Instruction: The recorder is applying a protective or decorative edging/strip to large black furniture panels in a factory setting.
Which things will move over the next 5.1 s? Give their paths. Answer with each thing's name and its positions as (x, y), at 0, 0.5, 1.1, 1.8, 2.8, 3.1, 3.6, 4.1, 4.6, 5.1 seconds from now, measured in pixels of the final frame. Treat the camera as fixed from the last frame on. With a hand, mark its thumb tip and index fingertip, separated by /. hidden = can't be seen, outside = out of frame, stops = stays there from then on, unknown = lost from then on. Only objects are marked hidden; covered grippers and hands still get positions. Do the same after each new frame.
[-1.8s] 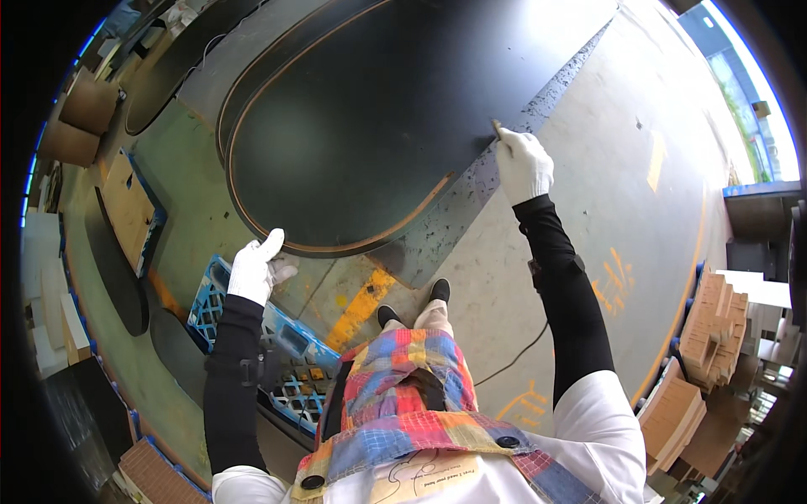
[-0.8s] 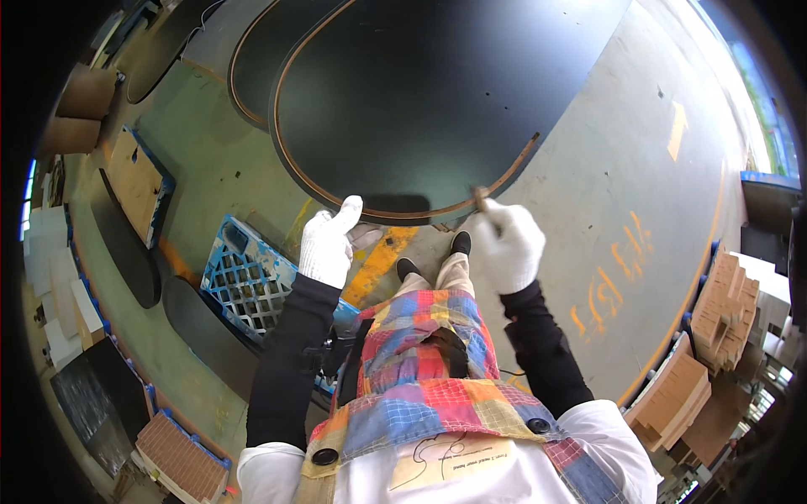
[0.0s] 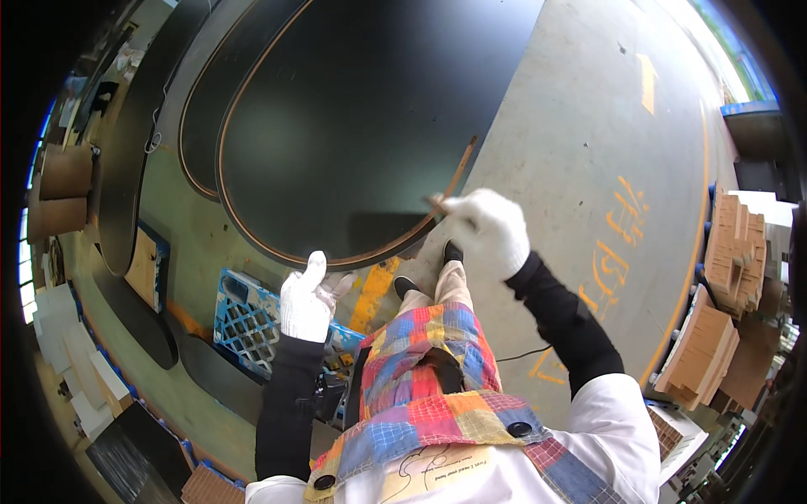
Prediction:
large black rounded panel with brown groove: (372, 107) (382, 94) (368, 81) (375, 70) (381, 57) (375, 76) (362, 106) (362, 98) (360, 102) (354, 104)
small flat metal scraper: (438, 204) (472, 142) (445, 191) (476, 85) (511, 29) (462, 156) (399, 252) (334, 256) (353, 255) (344, 248)
left hand: (309, 250)/(317, 299) (311, 262)/(319, 263) (288, 274)/(309, 265) (278, 273)/(297, 265) (277, 272)/(296, 262) (283, 269)/(303, 258) (298, 242)/(329, 247) (293, 220)/(315, 219) (295, 222)/(317, 226) (290, 220)/(317, 217)
right hand: (456, 217)/(449, 206) (488, 152)/(482, 144) (472, 198)/(457, 183) (498, 101)/(493, 93) (526, 41)/(526, 40) (494, 155)/(480, 137) (427, 265)/(419, 246) (342, 273)/(345, 266) (359, 269)/(362, 262) (347, 264)/(354, 260)

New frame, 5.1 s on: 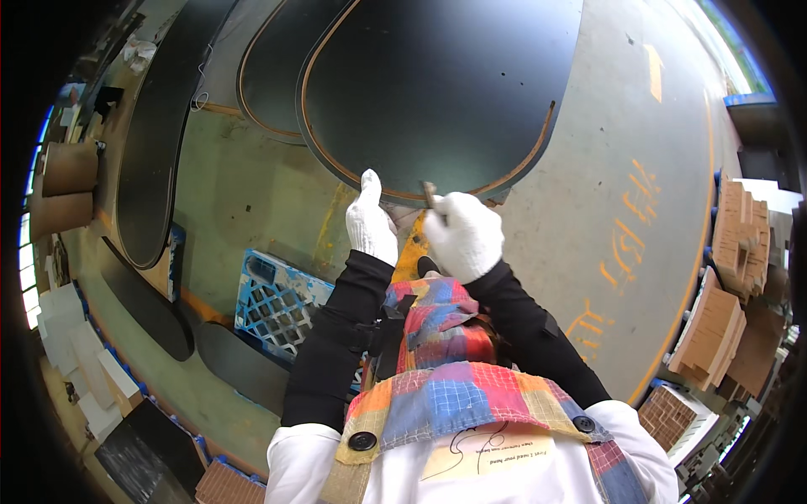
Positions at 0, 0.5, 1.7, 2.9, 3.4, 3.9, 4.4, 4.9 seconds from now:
large black rounded panel with brown groove: (439, 66) (436, 66) (451, 60) (430, 68) (483, 86) (490, 63) (504, 20) (503, 26)
small flat metal scraper: (430, 197) (484, 189) (560, 83) (464, 209) (446, 219) (577, 214) (547, 177) (563, 180)
left hand: (368, 170)/(391, 171) (366, 173)/(387, 173) (344, 183)/(363, 187) (326, 170)/(341, 177) (404, 177)/(419, 203) (385, 176)/(403, 207) (369, 167)/(384, 174) (390, 185)/(392, 199)
right hand: (434, 211)/(440, 208) (485, 202)/(488, 200) (561, 97)/(560, 87) (473, 228)/(468, 215) (447, 235)/(450, 233) (581, 211)/(573, 205) (554, 170)/(549, 162) (567, 176)/(564, 176)

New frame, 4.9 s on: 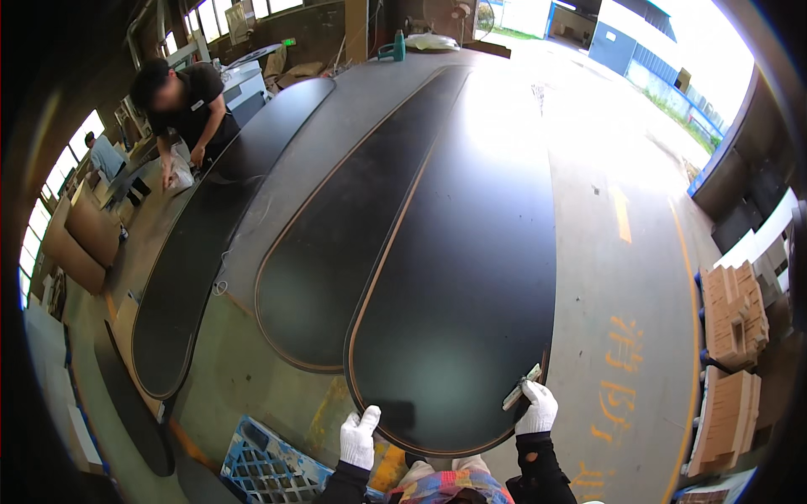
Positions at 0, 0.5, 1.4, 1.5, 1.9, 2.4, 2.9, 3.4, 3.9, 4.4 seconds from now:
large black rounded panel with brown groove: (464, 258) (473, 235) (489, 294) (489, 294) (489, 295) (489, 287) (498, 290) (500, 287) (494, 280) (486, 268)
small flat metal scraper: (522, 387) (546, 339) (497, 402) (500, 402) (478, 406) (514, 404) (527, 404) (513, 395) (548, 375) (573, 308)
left hand: (371, 407)/(373, 416) (420, 389)/(421, 396) (436, 356)/(431, 384) (436, 355)/(430, 383) (434, 355)/(425, 378) (423, 354)/(422, 367) (433, 352)/(437, 369) (425, 354)/(437, 360) (415, 354)/(423, 358) (406, 357)/(412, 360)
right hand: (525, 383)/(524, 382) (551, 332)/(546, 332) (489, 411)/(492, 406) (488, 411)/(491, 406) (470, 414)/(475, 407) (499, 415)/(506, 408) (520, 414)/(525, 405) (524, 406)/(526, 397) (551, 386)/(552, 375) (577, 318)/(580, 309)

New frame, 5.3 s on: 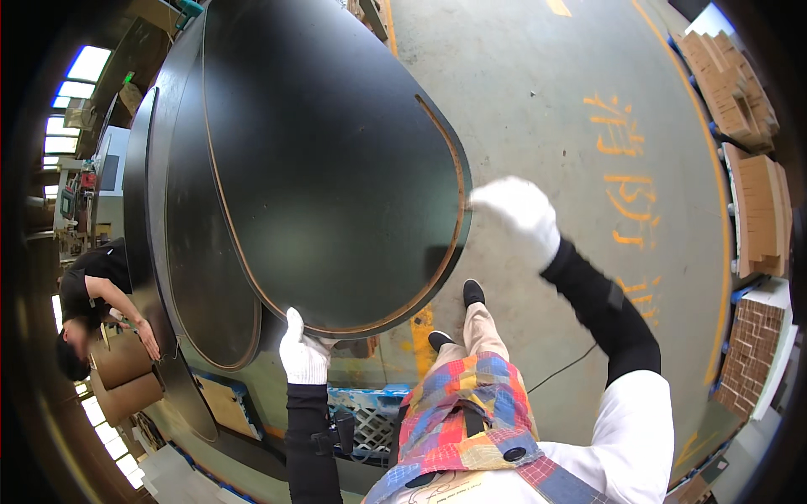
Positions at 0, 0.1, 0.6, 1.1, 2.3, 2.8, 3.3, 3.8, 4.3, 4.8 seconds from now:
large black rounded panel with brown groove: (325, 157) (326, 160) (329, 174) (322, 173) (300, 184) (303, 171) (308, 168) (312, 169) (319, 165) (325, 170)
small flat metal scraper: (470, 204) (461, 254) (417, 305) (315, 312) (344, 311) (318, 295) (320, 294) (335, 313) (354, 317) (337, 323)
left hand: (288, 311)/(307, 300) (291, 308)/(311, 297) (311, 293)/(332, 282) (298, 260)/(315, 256) (294, 264)/(312, 271) (300, 262)/(319, 273) (302, 262)/(320, 266) (295, 265)/(315, 259) (290, 266)/(313, 258) (289, 266)/(306, 257)
right hand: (487, 214)/(470, 203) (488, 247)/(468, 236) (437, 316)/(423, 302) (322, 326)/(326, 317) (337, 323)/(350, 322) (317, 312)/(332, 312) (320, 309)/(334, 309) (339, 330)/(349, 329) (362, 332)/(366, 327) (344, 334)/(343, 327)

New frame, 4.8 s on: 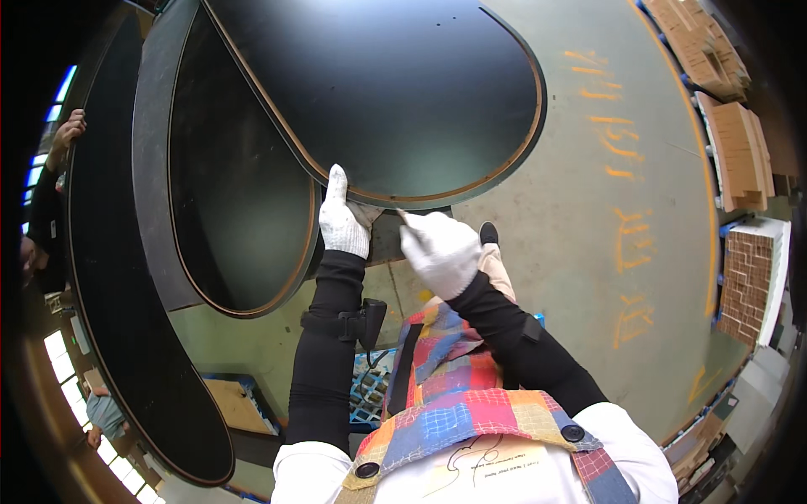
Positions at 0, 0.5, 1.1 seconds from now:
small flat metal scraper: (403, 217) (414, 217) (460, 201)
right hand: (412, 230)/(412, 218) (428, 232)/(428, 221) (478, 212)/(469, 200)

